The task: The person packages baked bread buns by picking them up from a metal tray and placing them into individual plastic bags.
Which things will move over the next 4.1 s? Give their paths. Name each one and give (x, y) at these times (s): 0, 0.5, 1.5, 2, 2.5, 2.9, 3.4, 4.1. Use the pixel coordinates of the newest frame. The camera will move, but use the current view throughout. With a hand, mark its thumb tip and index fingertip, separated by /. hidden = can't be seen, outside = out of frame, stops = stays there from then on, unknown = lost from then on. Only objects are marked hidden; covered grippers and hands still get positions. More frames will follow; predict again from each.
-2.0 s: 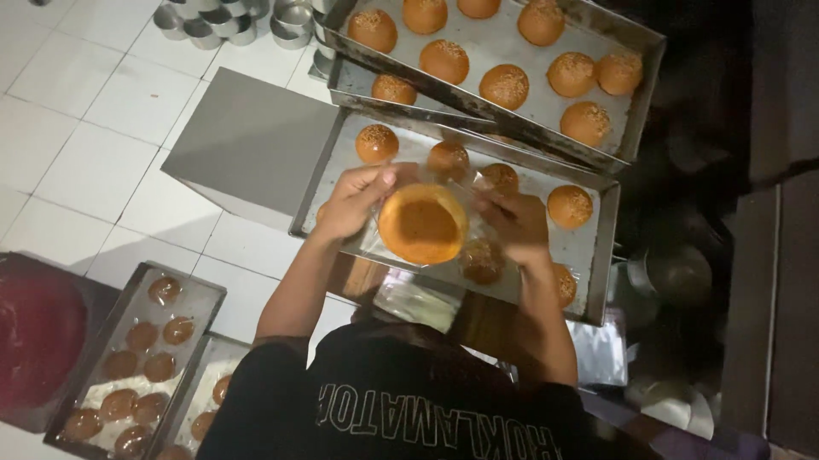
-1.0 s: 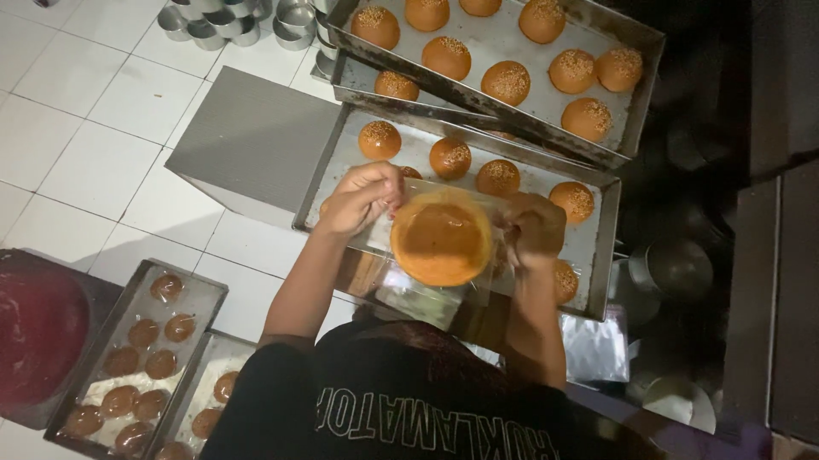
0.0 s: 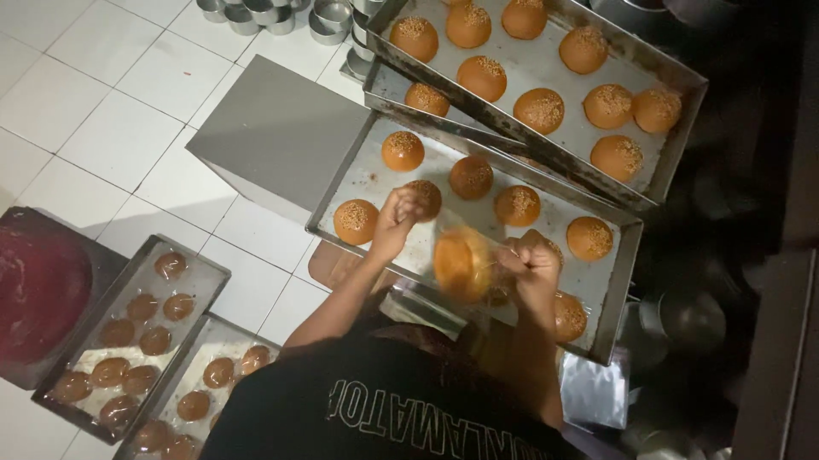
sesame bun in clear wrapper: (462, 263) (462, 289) (449, 244) (436, 267) stops
left hand: (420, 215)/(421, 198) (449, 280)/(463, 267) (429, 221)/(439, 225) (422, 251)/(422, 239) (414, 306)/(418, 301) (401, 314)/(402, 294) (410, 306)/(398, 306) (412, 306)/(399, 302)
right hand: (502, 256)/(523, 265) (472, 255)/(481, 262) (464, 263)/(463, 258) (448, 275)/(456, 266) (466, 304)/(474, 289) (541, 377)/(555, 364) (469, 344)/(481, 338) (449, 330)/(454, 338)

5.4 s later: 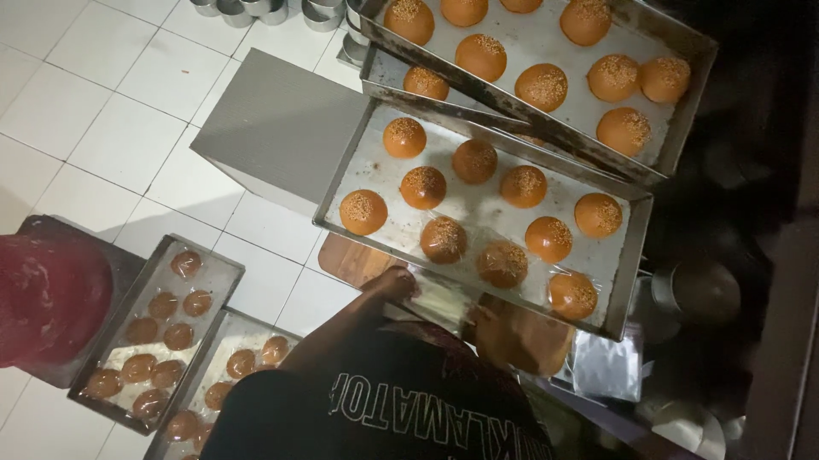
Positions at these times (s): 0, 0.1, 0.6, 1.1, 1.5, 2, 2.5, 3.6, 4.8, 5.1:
clear plastic bag: hidden hidden (444, 308) (533, 279) (525, 264) (510, 246) (473, 210) (399, 238) (322, 209) (315, 205)
left hand: (414, 292)/(418, 288) (415, 287)/(420, 288) (410, 307)/(418, 289) (421, 288)/(420, 275) (452, 242)/(460, 247) (466, 247)/(485, 247) (421, 223)/(434, 221) (340, 216)/(354, 219) (315, 229)/(328, 200) (311, 220)/(312, 199)
right hand: (472, 310)/(468, 309) (474, 309)/(469, 305) (504, 317)/(514, 296) (579, 282)/(580, 276) (560, 259)/(555, 258) (553, 253)/(545, 251) (523, 240)/(518, 242) (425, 249)/(420, 241) (378, 199)/(377, 191) (379, 205)/(391, 198)

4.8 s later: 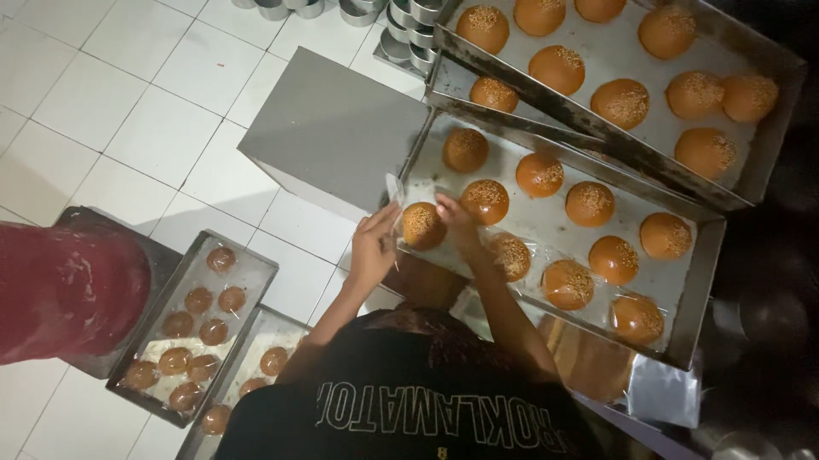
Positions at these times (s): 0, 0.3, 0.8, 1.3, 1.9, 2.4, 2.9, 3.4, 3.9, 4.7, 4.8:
sesame bun: (422, 225) (421, 224) (419, 224) (510, 228) (619, 309) (617, 297) (581, 275) (580, 269) (582, 279) (590, 254) (598, 254)
clear plastic bag: (394, 217) (388, 212) (391, 212) (428, 204) (539, 245) (560, 240) (560, 243) (569, 235) (561, 245) (566, 222) (573, 219)
left hand: (385, 237)/(401, 209) (382, 227)/(386, 207) (393, 231)/(388, 205) (437, 214)/(426, 178) (525, 257)/(544, 232) (531, 253)/(559, 227) (527, 288)/(564, 231) (533, 279)/(568, 222) (516, 268)/(569, 242) (538, 274)/(577, 223) (544, 276)/(582, 219)
right hand: (440, 206)/(437, 197) (433, 210)/(443, 202) (420, 215)/(420, 214) (529, 233)/(507, 212) (624, 307)/(566, 263) (616, 305)/(588, 264) (556, 291)/(573, 260) (558, 287)/(571, 256) (552, 283)/(575, 261) (587, 254)/(561, 242) (589, 254)/(566, 238)

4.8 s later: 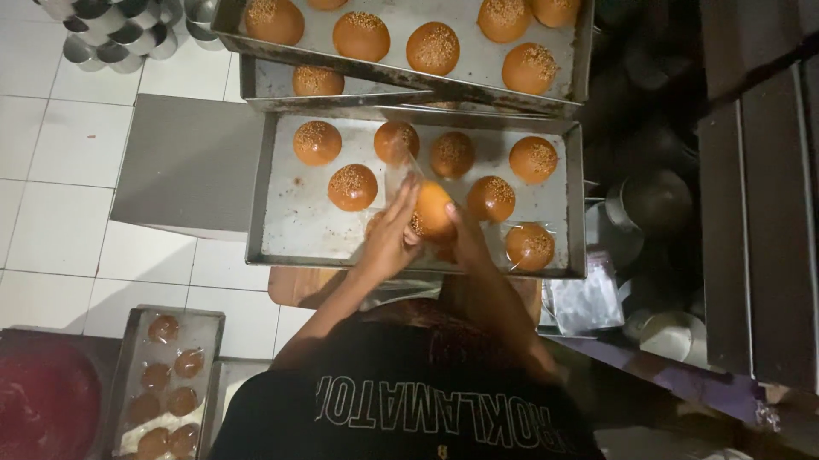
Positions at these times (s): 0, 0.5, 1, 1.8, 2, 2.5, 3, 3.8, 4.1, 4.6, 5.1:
sesame bun: (430, 211) (434, 219) (429, 222) (425, 217) (427, 217) (415, 214) (420, 221) (414, 243) (414, 252) (418, 260) (413, 267)
clear plastic bag: (412, 183) (423, 193) (425, 193) (423, 190) (424, 195) (418, 200) (418, 209) (415, 224) (415, 233) (419, 239) (414, 249)
left hand: (413, 246)/(415, 181) (420, 254)/(420, 185) (422, 258)/(416, 188) (429, 253)/(415, 185) (431, 256)/(420, 190) (426, 259)/(422, 193) (407, 251)/(389, 179) (403, 260)/(410, 231) (405, 262)/(409, 233) (410, 266)/(416, 224) (391, 227)/(413, 224)
right hand: (452, 207)/(434, 199) (446, 224)/(437, 194) (438, 219)/(437, 200) (430, 225)/(430, 193) (431, 211)/(440, 195) (419, 221)/(426, 198) (440, 216)/(440, 202) (423, 252)/(427, 215) (430, 249)/(435, 239) (439, 245)/(438, 241) (434, 243)/(434, 239)

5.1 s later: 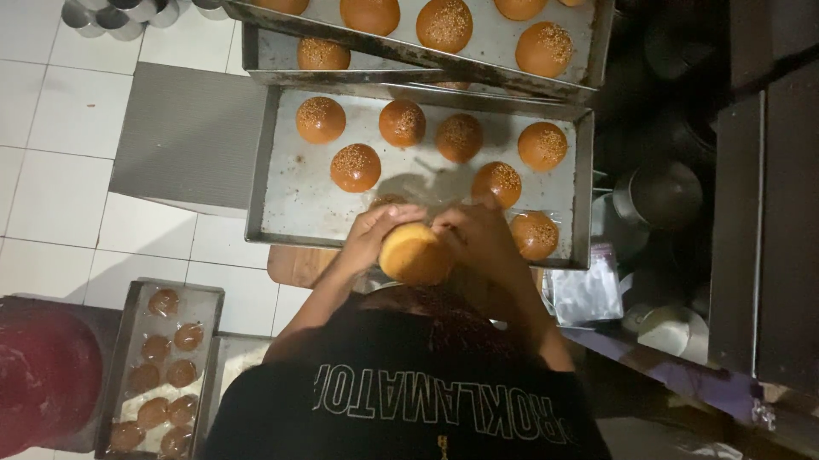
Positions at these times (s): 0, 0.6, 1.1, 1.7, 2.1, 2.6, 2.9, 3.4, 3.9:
sesame bun: (416, 253) (411, 251) (419, 242) (414, 237) (416, 246) (425, 257) (433, 269) (436, 283) (418, 266)
clear plastic bag: (418, 235) (413, 235) (421, 218) (419, 216) (419, 231) (425, 246) (432, 256) (433, 277) (416, 259)
left hand: (396, 212)/(418, 210) (404, 220)/(412, 196) (405, 219)/(415, 193) (368, 199)/(376, 169) (366, 202)/(385, 180) (388, 221)/(409, 208) (398, 231)/(417, 219) (387, 242)/(407, 230) (361, 230)/(358, 240)
right hand: (439, 230)/(439, 226) (417, 206)/(422, 190) (447, 187)/(450, 185) (599, 190)/(602, 186) (450, 231)/(461, 230) (468, 234)/(475, 230) (466, 274)/(470, 230) (491, 254)/(484, 245) (495, 236)/(485, 243)

